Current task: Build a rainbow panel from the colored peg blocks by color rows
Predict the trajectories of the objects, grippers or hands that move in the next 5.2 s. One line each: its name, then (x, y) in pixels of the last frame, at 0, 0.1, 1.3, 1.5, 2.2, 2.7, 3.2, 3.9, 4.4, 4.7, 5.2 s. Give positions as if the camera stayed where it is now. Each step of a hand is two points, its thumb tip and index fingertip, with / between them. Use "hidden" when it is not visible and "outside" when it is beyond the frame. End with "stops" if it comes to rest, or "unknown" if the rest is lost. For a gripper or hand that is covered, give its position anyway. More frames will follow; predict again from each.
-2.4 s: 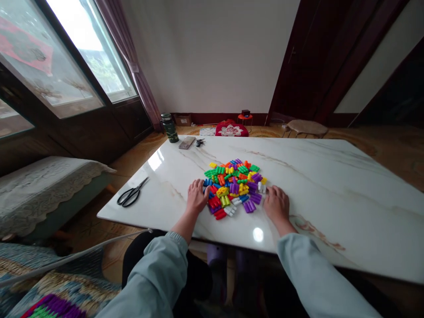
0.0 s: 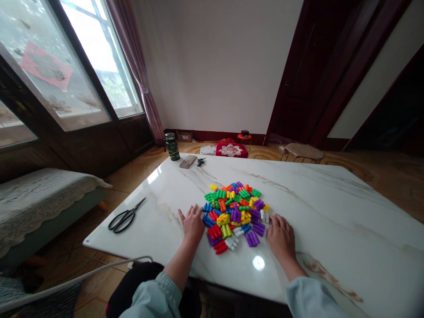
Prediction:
right hand: (273, 225)/(270, 218) (273, 225)/(270, 218) (275, 226)/(279, 213) (275, 226)/(280, 213) (274, 227)/(275, 214) (274, 227)/(273, 216) (275, 227)/(273, 218) (258, 206)/(259, 205) (244, 200)/(244, 198) (227, 197)/(219, 189) (230, 191)/(226, 187)

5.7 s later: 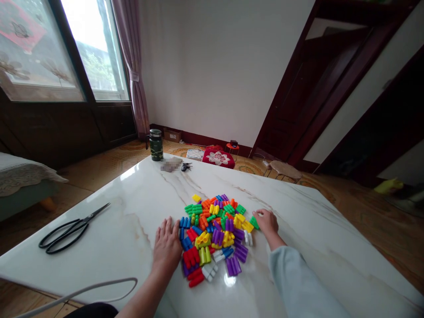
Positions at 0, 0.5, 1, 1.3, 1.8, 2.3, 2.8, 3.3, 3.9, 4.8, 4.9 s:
green peg block: (255, 223) (255, 223) (256, 223) (256, 223) (254, 221) (244, 213) (242, 206) stops
small green peg block: (241, 209) (242, 208) (249, 207) (249, 207) (249, 207) (249, 207) (251, 207) (253, 210) (249, 210) (247, 207) (246, 206)
right hand: (253, 213)/(255, 214) (242, 210)/(245, 207) (252, 208)/(248, 206) (255, 210)/(254, 208) (258, 227)/(253, 218) (249, 215)/(247, 212) (252, 208)/(252, 203) (256, 213)/(254, 211) (253, 212)/(250, 209) (248, 210)/(247, 205) (247, 210)/(247, 205)

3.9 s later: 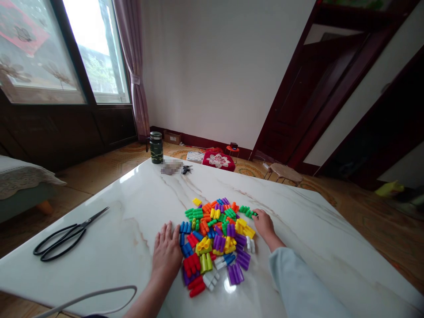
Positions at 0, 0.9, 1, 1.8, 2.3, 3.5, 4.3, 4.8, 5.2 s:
green peg block: (197, 214) (197, 214) (197, 214) (196, 214) (251, 215) (252, 222) (257, 218) (254, 213) (254, 212)
right hand: (255, 216)/(252, 213) (250, 214)/(249, 209) (249, 214)/(249, 209) (204, 214)/(196, 212) (248, 217)/(247, 218) (253, 224)/(252, 221) (260, 222)/(260, 222) (257, 216)/(257, 216) (257, 216)/(256, 215)

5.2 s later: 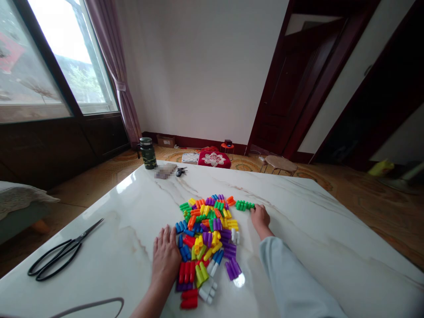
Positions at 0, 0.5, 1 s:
right hand: (253, 209)/(253, 208) (242, 206)/(240, 200) (186, 216)/(184, 209)

